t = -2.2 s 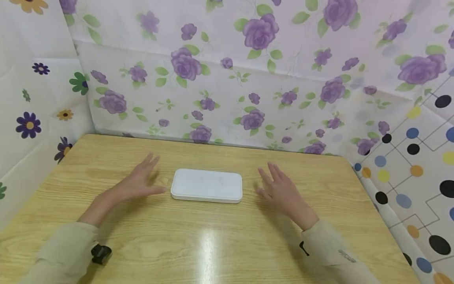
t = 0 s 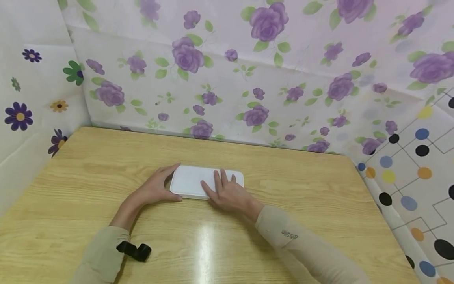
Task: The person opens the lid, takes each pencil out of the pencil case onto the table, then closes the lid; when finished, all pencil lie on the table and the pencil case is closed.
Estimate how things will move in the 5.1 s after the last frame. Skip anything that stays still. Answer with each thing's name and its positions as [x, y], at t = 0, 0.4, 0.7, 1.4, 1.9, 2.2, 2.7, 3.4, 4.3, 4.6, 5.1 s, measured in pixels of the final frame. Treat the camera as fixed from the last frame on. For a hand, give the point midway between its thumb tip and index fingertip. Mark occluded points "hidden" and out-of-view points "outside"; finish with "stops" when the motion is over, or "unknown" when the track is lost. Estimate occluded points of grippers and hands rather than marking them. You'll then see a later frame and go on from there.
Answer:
white pencil case lid: [207, 181] [208, 180] [208, 181] [206, 169] [211, 160] [212, 156] stops
right hand: [205, 187] [205, 186] [209, 188] [232, 172] [236, 157] [239, 149] [240, 146] [239, 148] [232, 169] [221, 177] [220, 178]

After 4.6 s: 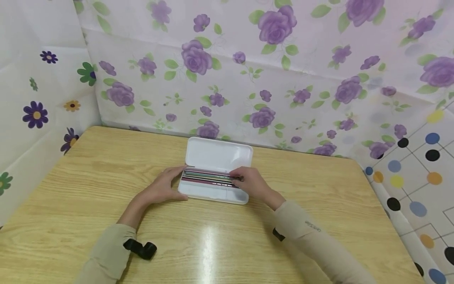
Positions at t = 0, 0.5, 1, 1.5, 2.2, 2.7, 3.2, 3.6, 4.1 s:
teal striped pencil: hidden [212, 177] [216, 169] [233, 153] [262, 156] [269, 165] [265, 173] stops
right hand: [227, 177] [226, 179] [226, 175] [236, 166] [256, 163] [264, 171] [260, 177] stops

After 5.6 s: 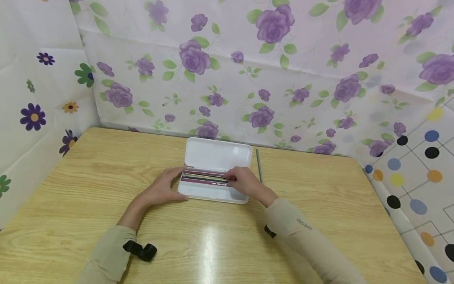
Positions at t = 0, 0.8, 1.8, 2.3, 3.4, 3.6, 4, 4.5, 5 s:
yellow striped pencil: [214, 177] [214, 179] [239, 150] [260, 154] [267, 174] stops
right hand: [224, 180] [223, 180] [239, 158] [257, 160] [263, 177] [263, 177] [263, 176] [265, 170] [246, 171]

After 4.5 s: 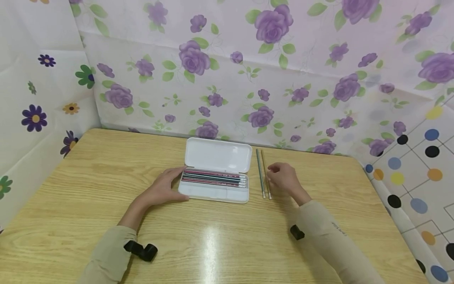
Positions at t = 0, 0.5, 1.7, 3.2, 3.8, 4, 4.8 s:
black pencil: hidden hidden [214, 178] [240, 160] [266, 162] [271, 164] [272, 174]
right hand: [265, 170] [246, 171] [217, 180] [240, 165] [263, 164] [268, 166] [269, 174]

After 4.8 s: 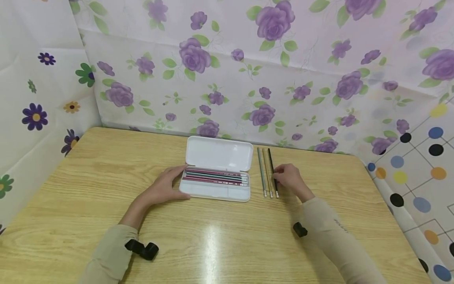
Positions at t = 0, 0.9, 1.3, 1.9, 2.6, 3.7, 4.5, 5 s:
teal striped pencil: [215, 176] [215, 176] [215, 176] [215, 176] [215, 175] [220, 160] [259, 153] [278, 162]
right hand: [270, 173] [270, 165] [251, 165] [225, 175] [224, 178] [229, 168] [259, 161] [275, 168]

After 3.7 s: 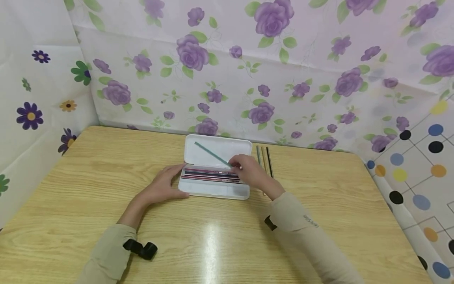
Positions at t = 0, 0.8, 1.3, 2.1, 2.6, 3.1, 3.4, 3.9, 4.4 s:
teal striped pencil: [219, 159] [258, 151] [277, 160] [278, 171] stops
right hand: [228, 167] [258, 160] [274, 167] [274, 176] [274, 175] [269, 167] [252, 169] [229, 175] [221, 178]

